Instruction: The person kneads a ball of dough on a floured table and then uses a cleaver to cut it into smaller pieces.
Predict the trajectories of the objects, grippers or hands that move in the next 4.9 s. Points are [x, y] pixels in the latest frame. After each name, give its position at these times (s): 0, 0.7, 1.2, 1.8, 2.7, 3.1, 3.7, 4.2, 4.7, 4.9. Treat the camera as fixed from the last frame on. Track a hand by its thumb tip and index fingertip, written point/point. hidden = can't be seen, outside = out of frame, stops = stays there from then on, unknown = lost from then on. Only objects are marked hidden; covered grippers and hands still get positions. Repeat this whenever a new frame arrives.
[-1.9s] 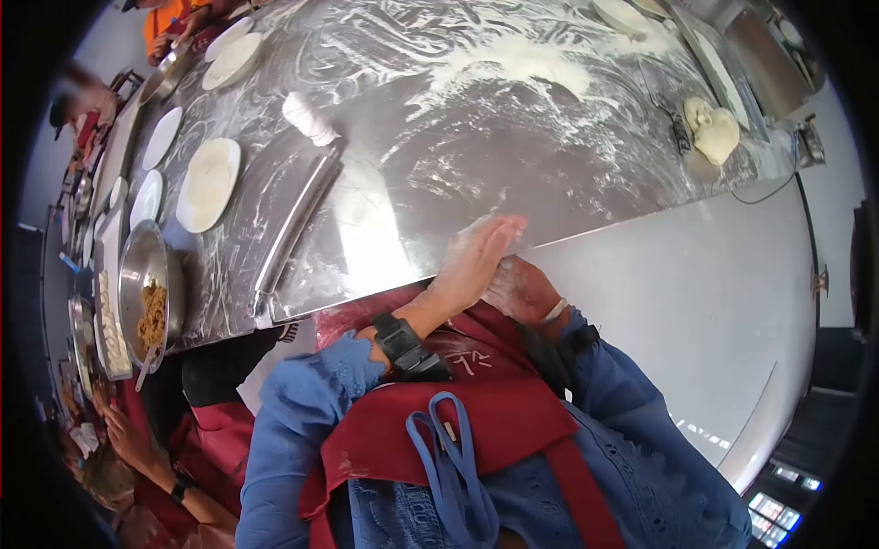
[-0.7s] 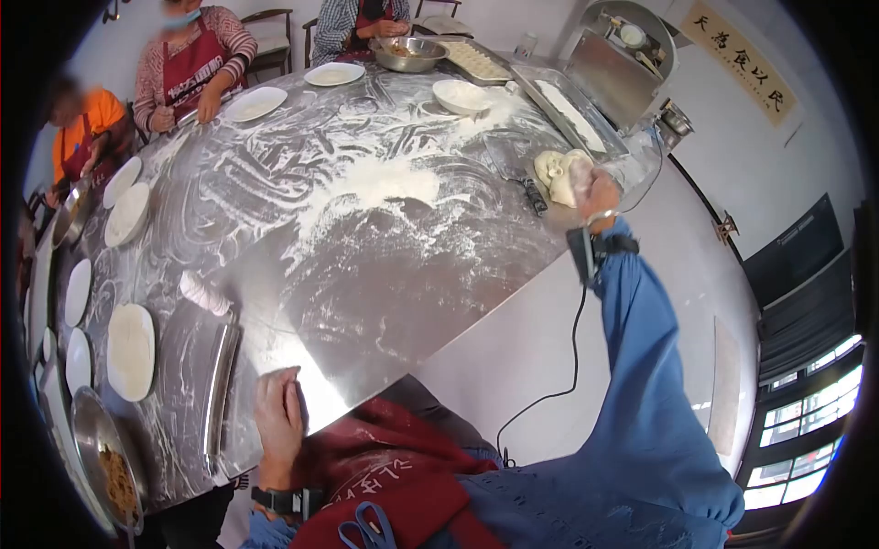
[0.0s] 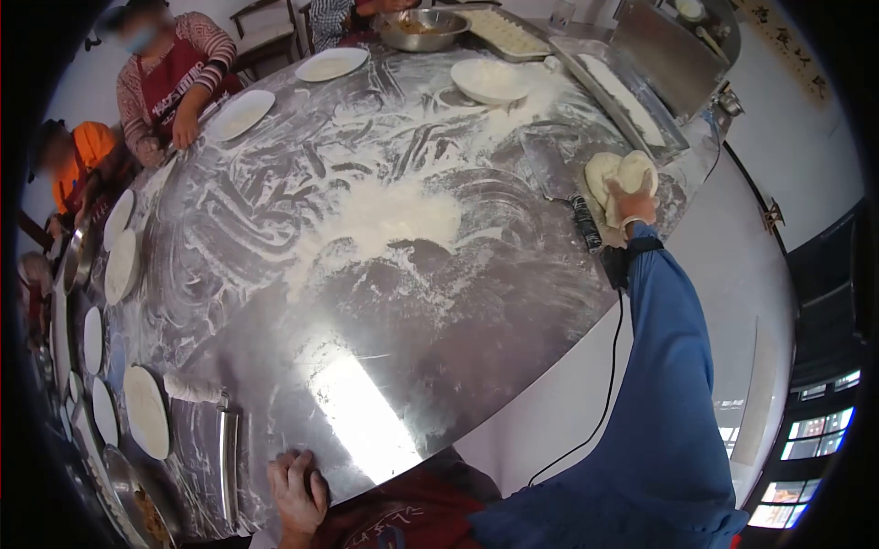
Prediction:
large lump of pale dough: [618, 183] [645, 244] [458, 398] [337, 407] [314, 413] [344, 427] [327, 365] [324, 375] [346, 427] [357, 423]
left hand: [315, 474]/[306, 455] [311, 475]/[306, 458] [298, 480]/[288, 463] [323, 460]/[294, 391] [319, 491]/[301, 462] [327, 471]/[291, 431] [287, 368]/[250, 325] [267, 368]/[235, 342] [331, 478]/[291, 438] [343, 459]/[305, 405]
right hand: [611, 183]/[649, 171] [667, 258]/[668, 245] [510, 424]/[486, 378] [368, 471]/[318, 433] [351, 445]/[296, 366] [355, 457]/[322, 426] [313, 362]/[291, 301] [350, 419]/[380, 383] [345, 451]/[317, 375] [375, 465]/[339, 399]

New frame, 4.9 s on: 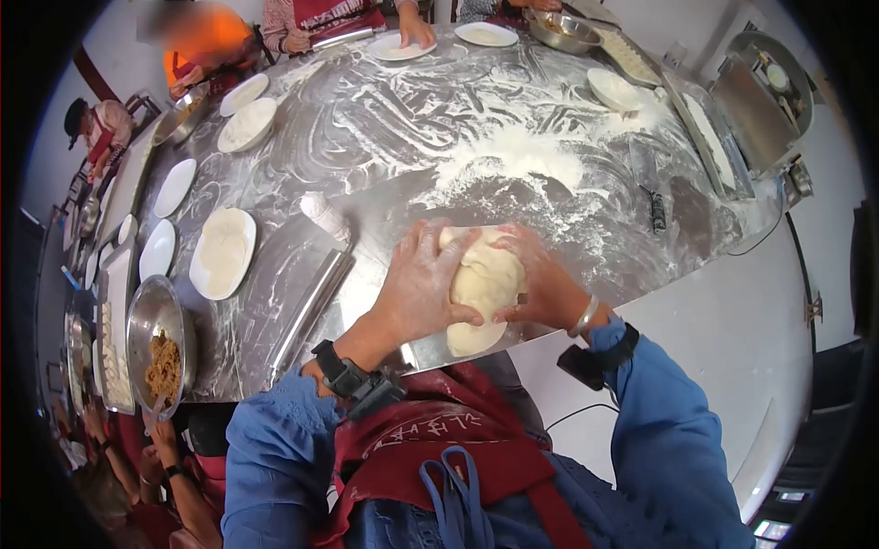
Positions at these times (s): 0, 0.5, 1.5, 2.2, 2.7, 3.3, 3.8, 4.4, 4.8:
large lump of pale dough: [481, 285] [472, 229] [473, 239] [469, 270] [452, 268] [462, 254] [448, 303] [442, 302] [439, 300]
left hand: [471, 302]/[477, 231] [452, 205]/[459, 170] [449, 255]/[466, 199] [444, 315]/[447, 243] [432, 299]/[444, 237] [428, 277]/[434, 216] [447, 351]/[449, 280] [442, 353]/[445, 291] [447, 351]/[446, 287]
right hand: [493, 318]/[493, 244] [479, 206]/[480, 175] [483, 253]/[484, 202] [500, 295]/[486, 200] [472, 298]/[465, 245] [492, 284]/[485, 191] [469, 326]/[476, 251] [470, 159]/[470, 141] [489, 151]/[489, 140]

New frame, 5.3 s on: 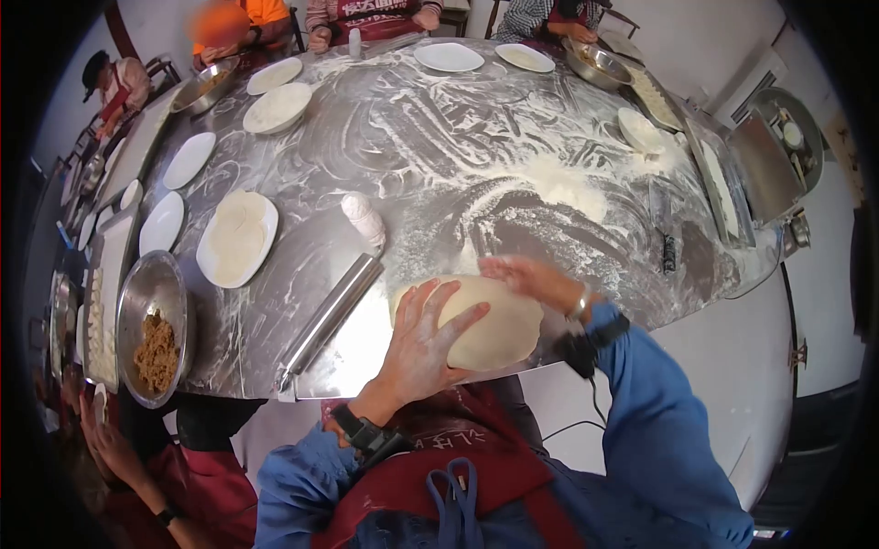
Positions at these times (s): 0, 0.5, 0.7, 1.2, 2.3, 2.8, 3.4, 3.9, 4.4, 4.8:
large lump of pale dough: [475, 323] [478, 339] [497, 272] [480, 276] [470, 314] [475, 251] [472, 301] [473, 275] [481, 269] [476, 309]
left hand: [471, 370]/[483, 305] [458, 362]/[450, 292] [468, 304]/[458, 236] [486, 307]/[472, 241] [463, 350]/[450, 275] [457, 248]/[449, 205] [464, 331]/[444, 262] [450, 286]/[465, 234] [456, 251]/[456, 210] [470, 364]/[474, 273]
right hand: [501, 293]/[483, 268] [501, 370]/[505, 300] [528, 310]/[532, 233] [490, 317]/[500, 256] [484, 345]/[494, 288] [486, 241]/[499, 205] [492, 337]/[496, 260] [495, 287]/[501, 248] [501, 260]/[514, 204] [497, 343]/[510, 286]

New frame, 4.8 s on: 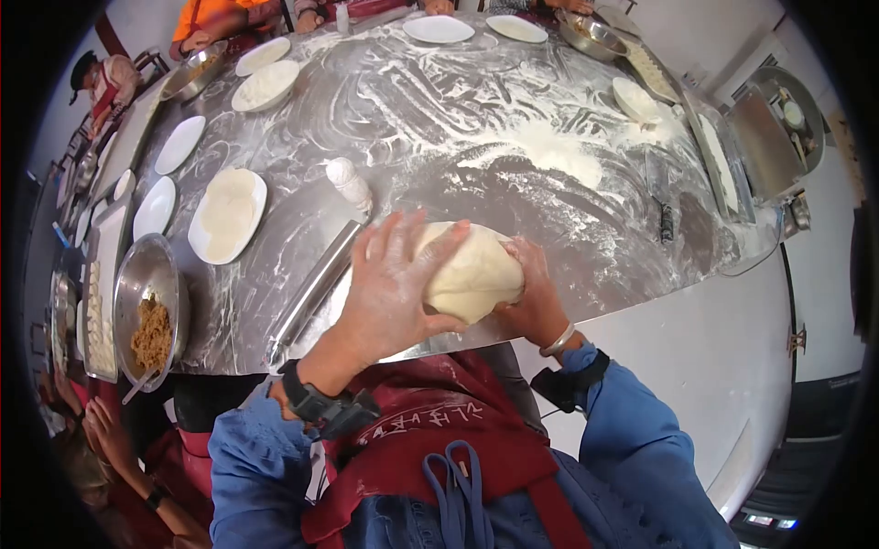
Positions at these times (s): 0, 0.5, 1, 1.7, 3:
large lump of pale dough: [464, 272] [465, 221] [463, 254] [462, 268] [465, 256]
left hand: [458, 328]/[459, 231] [468, 206]/[461, 163] [454, 316]/[473, 250] [464, 300]/[459, 241] [424, 322]/[392, 256]
right hand: [488, 308]/[500, 249] [495, 215]/[497, 176] [492, 273]/[508, 195] [494, 298]/[511, 214] [487, 291]/[506, 230]

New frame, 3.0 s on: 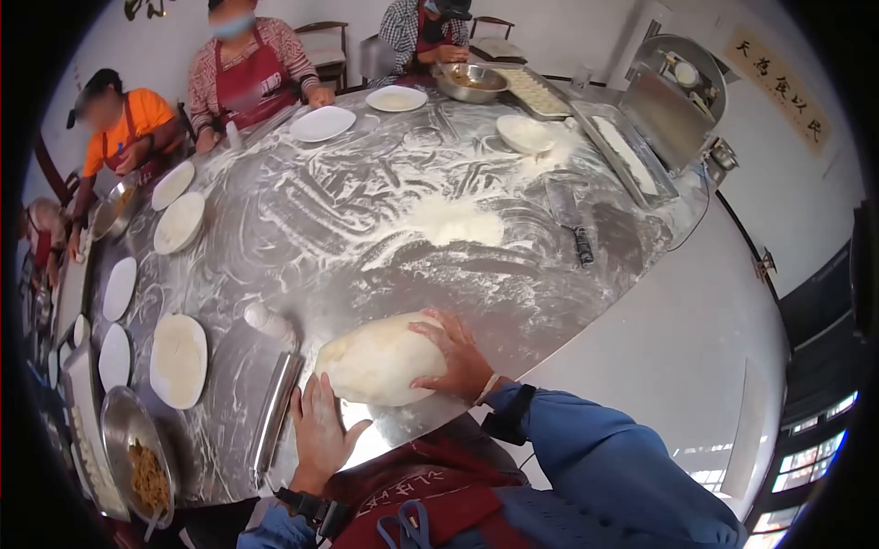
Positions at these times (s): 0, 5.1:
large lump of pale dough: [385, 361] [365, 388]
left hand: [371, 425]/[324, 377] [324, 449]/[316, 433]

